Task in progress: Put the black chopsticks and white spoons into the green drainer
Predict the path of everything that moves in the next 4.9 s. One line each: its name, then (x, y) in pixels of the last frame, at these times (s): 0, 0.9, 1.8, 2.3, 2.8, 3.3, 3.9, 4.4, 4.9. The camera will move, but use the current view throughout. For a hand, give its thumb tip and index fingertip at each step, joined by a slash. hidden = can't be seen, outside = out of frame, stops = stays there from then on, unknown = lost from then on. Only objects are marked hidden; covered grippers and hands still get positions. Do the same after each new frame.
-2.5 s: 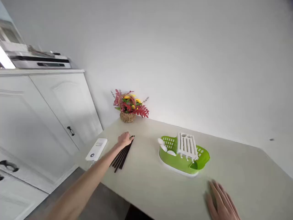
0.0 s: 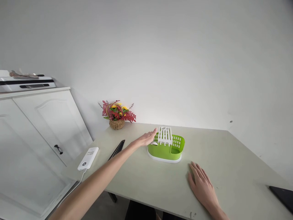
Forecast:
bunch of white spoons: (154, 143) (157, 145) (151, 138) (144, 127) (129, 139) (132, 154) (134, 156) stops
left hand: (157, 131)/(159, 134) (163, 148)/(160, 146) (152, 133)/(151, 131) (140, 121)/(139, 121) (129, 133)/(127, 136) (134, 148)/(131, 150) (137, 149)/(133, 148) (138, 151)/(135, 150) (138, 148)/(136, 145)

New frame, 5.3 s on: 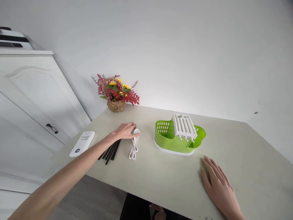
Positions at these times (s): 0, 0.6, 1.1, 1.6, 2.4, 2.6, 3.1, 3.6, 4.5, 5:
left hand: (139, 135)/(135, 130) (130, 126)/(128, 125) (137, 148)/(131, 145) (133, 148)/(130, 145) (124, 150)/(126, 148) (123, 151)/(125, 149) (120, 154)/(123, 150) (144, 162)/(144, 148) (142, 158)/(141, 142) (195, 144)/(192, 123)

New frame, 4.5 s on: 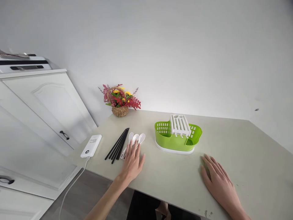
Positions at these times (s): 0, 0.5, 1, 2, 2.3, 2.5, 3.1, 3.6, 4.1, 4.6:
green drainer with white rack: (177, 136) (177, 136) (165, 125) (137, 119) stops
left hand: (144, 156)/(142, 142) (188, 139)/(184, 121) (171, 121)/(169, 113) (137, 112)/(134, 108) stops

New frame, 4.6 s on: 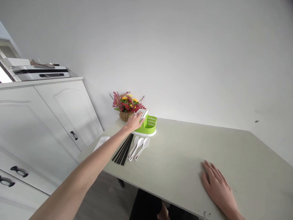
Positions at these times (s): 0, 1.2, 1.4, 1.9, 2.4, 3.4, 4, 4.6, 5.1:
pair of black chopsticks: hidden hidden hidden (121, 147) (121, 147) (124, 141) (163, 156) (121, 147) hidden
left hand: (144, 119)/(142, 114) (138, 151)/(140, 151) (123, 146)/(122, 144) (120, 150)/(118, 150) (120, 148)/(119, 149) (122, 145)/(121, 147) (159, 160)/(158, 163) (118, 150)/(117, 155) (127, 148)/(121, 150)

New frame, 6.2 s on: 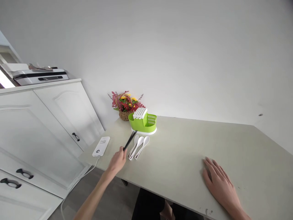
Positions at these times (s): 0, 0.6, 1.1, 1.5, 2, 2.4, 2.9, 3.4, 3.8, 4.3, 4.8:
bunch of white spoons: (139, 147) (139, 147) (139, 147) (139, 147) (140, 144) (140, 145) (141, 144) (142, 143) (141, 141) (162, 141) (173, 147)
bunch of black chopsticks: (126, 145) (166, 157) (170, 157) (170, 159) (165, 166) stops
left hand: (126, 151)/(125, 151) (166, 161)/(165, 158) (164, 168)/(167, 159) (169, 164)/(167, 160) (142, 151)/(134, 145) (140, 150)/(135, 150) (141, 150)/(139, 150) (141, 149)/(139, 151) (141, 148)/(140, 150) (160, 150)/(161, 152) unknown
right hand: (204, 172)/(204, 160) (204, 171)/(204, 160) (204, 171)/(204, 160) (204, 172)/(204, 160) (204, 172)/(204, 161) (204, 173)/(203, 162) (204, 173)/(203, 162) (203, 173)/(203, 162) (198, 168)/(197, 157) (159, 136)/(166, 132) (178, 135)/(177, 140)

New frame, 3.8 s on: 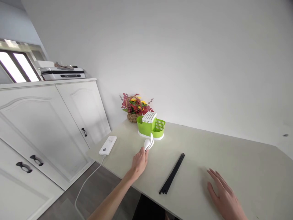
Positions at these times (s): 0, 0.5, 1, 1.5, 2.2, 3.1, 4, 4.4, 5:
green drainer with white rack: (151, 126) (151, 126) (151, 126) (151, 126) (152, 126) (183, 133) (198, 140) stops
bunch of white spoons: (148, 144) (171, 147) (183, 155) (193, 162) (203, 181) (196, 181) (201, 182) stops
bunch of black chopsticks: (173, 174) (173, 174) (173, 174) (173, 174) (173, 174) (173, 174) (176, 170) (173, 169) (175, 165)
left hand: (147, 151)/(146, 153) (168, 157)/(168, 158) unknown
right hand: (207, 182)/(207, 170) (168, 142)/(175, 138) (189, 144)/(186, 148) (202, 149)/(194, 152) (204, 163)/(201, 161) (199, 166)/(195, 162) (218, 184)/(218, 181) (218, 187)/(220, 184) (218, 187)/(218, 185)

